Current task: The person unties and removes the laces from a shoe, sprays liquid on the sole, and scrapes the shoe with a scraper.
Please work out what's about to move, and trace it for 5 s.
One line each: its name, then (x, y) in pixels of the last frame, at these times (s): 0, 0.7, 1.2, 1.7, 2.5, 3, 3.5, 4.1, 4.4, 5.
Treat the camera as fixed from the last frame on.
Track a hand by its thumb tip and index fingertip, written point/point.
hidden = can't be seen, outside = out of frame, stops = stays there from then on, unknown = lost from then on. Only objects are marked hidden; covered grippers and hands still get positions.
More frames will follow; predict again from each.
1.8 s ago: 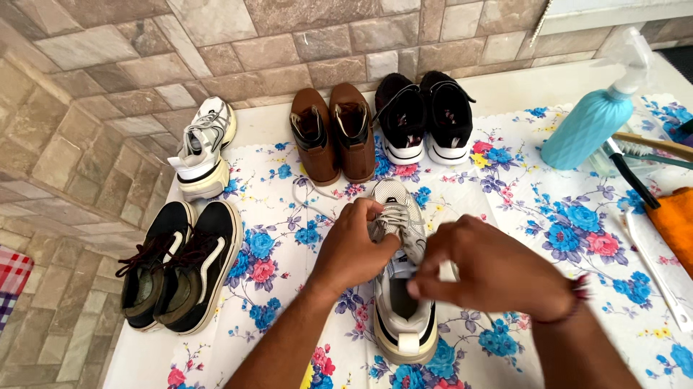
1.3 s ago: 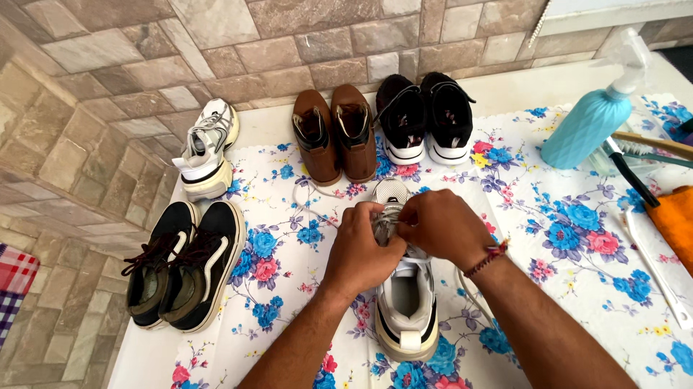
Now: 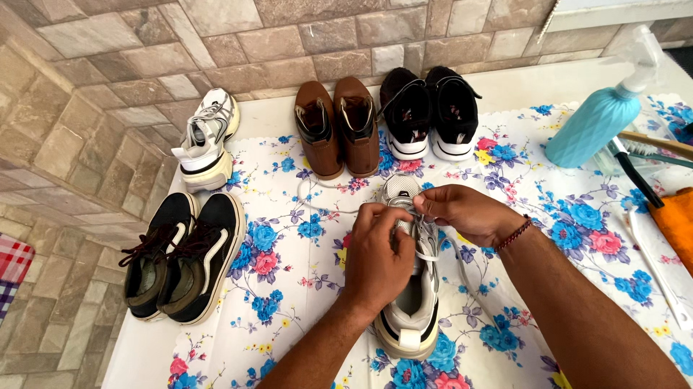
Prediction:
white shoelace: (417, 216) (420, 211) (420, 213) (429, 207) (437, 204) (423, 210) (422, 210) (433, 208) (434, 206) (420, 210)
left hand: (399, 232)/(404, 220) (421, 255)/(407, 249) (418, 249)/(403, 245) (417, 250)/(404, 246) (419, 247)/(406, 244) (418, 248)/(404, 244) (426, 249)/(406, 242) (423, 260)/(405, 245) (426, 254)/(408, 243) (418, 244)/(407, 244)
right hand: (411, 201)/(413, 219) (431, 194)/(434, 208) (441, 191)/(433, 171) (450, 201)/(444, 190) (485, 176)/(491, 176) (442, 206)/(447, 211) (442, 213)/(444, 207) (483, 192)/(482, 195) (491, 182)/(491, 186) (446, 212)/(444, 218)

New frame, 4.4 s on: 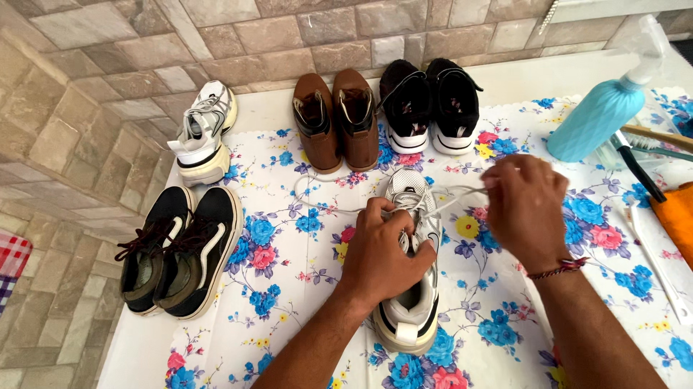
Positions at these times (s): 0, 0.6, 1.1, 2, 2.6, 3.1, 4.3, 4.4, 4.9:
white shoelace: (433, 201) (419, 205) (416, 200) (398, 208) (395, 205) (402, 202) (418, 193) (419, 193) (437, 180)
left hand: (425, 249)/(407, 238) (417, 239)/(406, 239) (402, 228)/(383, 206) (404, 233)/(392, 225) (404, 236)/(392, 231) (404, 235)/(390, 231) (405, 239)/(393, 239) stops
right hand: (492, 176)/(492, 181) (445, 207)/(443, 213) (443, 197)/(436, 193) (408, 207)/(406, 216) (394, 206)/(407, 213) (406, 168)/(401, 187) (446, 115)/(427, 133) (437, 120)/(420, 137) (508, 91)/(496, 107)

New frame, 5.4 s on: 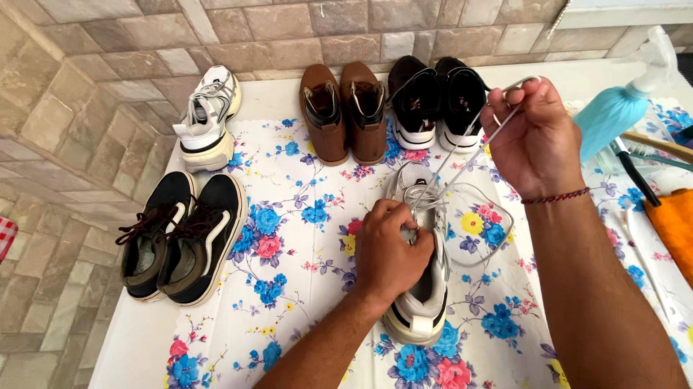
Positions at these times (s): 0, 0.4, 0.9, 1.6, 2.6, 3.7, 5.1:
white shoelace: (455, 173) (461, 171) (426, 199) (404, 199) (416, 198) (417, 201) (425, 221)
left hand: (420, 231)/(411, 233) (423, 233)/(414, 233) (408, 205)/(405, 207) (386, 188)/(394, 195) (413, 206)/(412, 191) (416, 198)/(417, 194) (424, 246)/(421, 227)
right hand: (527, 86)/(530, 91) (538, 101)/(559, 83) (476, 164)/(484, 168) (407, 226)/(422, 208) (441, 205)/(435, 197) (433, 198)/(429, 193) (438, 207)/(416, 203)

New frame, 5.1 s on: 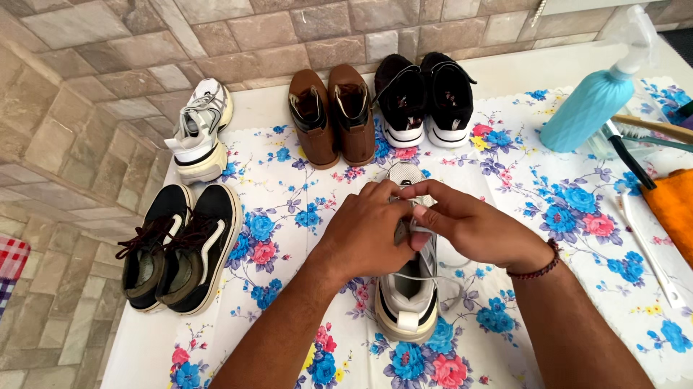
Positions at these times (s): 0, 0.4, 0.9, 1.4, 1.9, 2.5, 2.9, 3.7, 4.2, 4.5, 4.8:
white shoelace: (414, 219) (407, 221) (402, 206) (403, 205) (401, 199) (410, 202) (403, 200) (409, 193) (414, 191) (422, 180) (433, 176)
left hand: (409, 244)/(407, 226) (403, 232)/(397, 231) (228, 180)/(228, 183) (231, 169)/(196, 143) (414, 228)/(392, 184) (411, 229)/(395, 194) (410, 229)/(390, 192) (412, 231)/(391, 196) (411, 231)/(391, 197) (414, 230)/(394, 197) (417, 229)/(398, 198)
right hand: (419, 205)/(398, 203) (419, 233)/(404, 221) (516, 234)/(524, 245) (523, 163)/(512, 155) (409, 198)/(407, 194) (412, 177)/(404, 187) (404, 179)/(399, 186) (424, 128)/(411, 149) (444, 118)/(431, 131) (474, 100)/(457, 104) (490, 92)/(491, 98)

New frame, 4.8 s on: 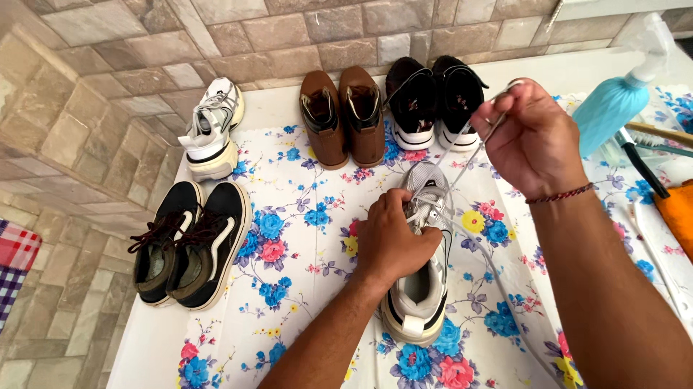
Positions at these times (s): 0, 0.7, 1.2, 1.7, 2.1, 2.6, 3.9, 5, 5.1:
white shoelace: (446, 179) (416, 206) (447, 195) (433, 206) (414, 205) (443, 205) (456, 211) (498, 201) (499, 202)
left hand: (428, 232)/(409, 200) (426, 235)/(407, 202) (425, 233)/(406, 202) (422, 228)/(406, 200) (418, 227)/(406, 219) (418, 226)/(406, 215) (432, 242)/(426, 235) (425, 236)/(416, 232) (425, 237)/(416, 232)
right hand: (506, 96)/(507, 103) (416, 201)/(406, 198) (482, 140)/(477, 143) (451, 168)/(445, 161) (411, 188)/(409, 190) (437, 148)/(440, 150) (430, 169)/(450, 191) (580, 146)/(569, 168) (587, 144)/(574, 168)

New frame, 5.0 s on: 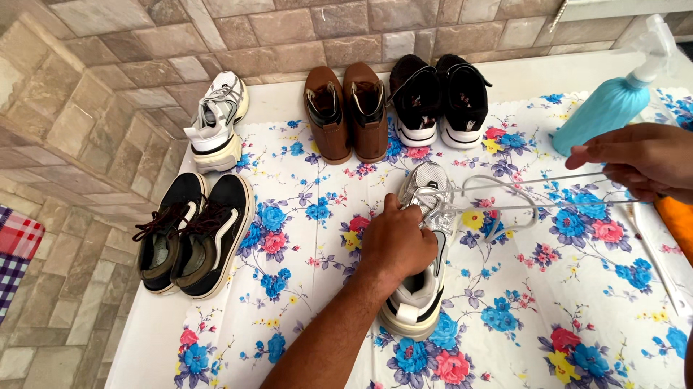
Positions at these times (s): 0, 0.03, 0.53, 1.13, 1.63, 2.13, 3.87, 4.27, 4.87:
white shoelace: (498, 197) (499, 197) (499, 210) (493, 210) (418, 198) (407, 194) hidden (517, 212) (534, 216)
left hand: (425, 229)/(416, 225) (425, 229)/(416, 225) (426, 229)/(416, 223) (432, 225)/(421, 219) (439, 207)/(440, 202) (448, 228)/(432, 212) (436, 230)/(423, 217) (436, 232)/(422, 218) (439, 236)/(424, 221)
right hand: (580, 143)/(568, 165) (586, 141)/(573, 165) (619, 188)/(607, 194) (604, 189)/(580, 188) (431, 238)/(379, 222) (429, 194)/(438, 193) unknown

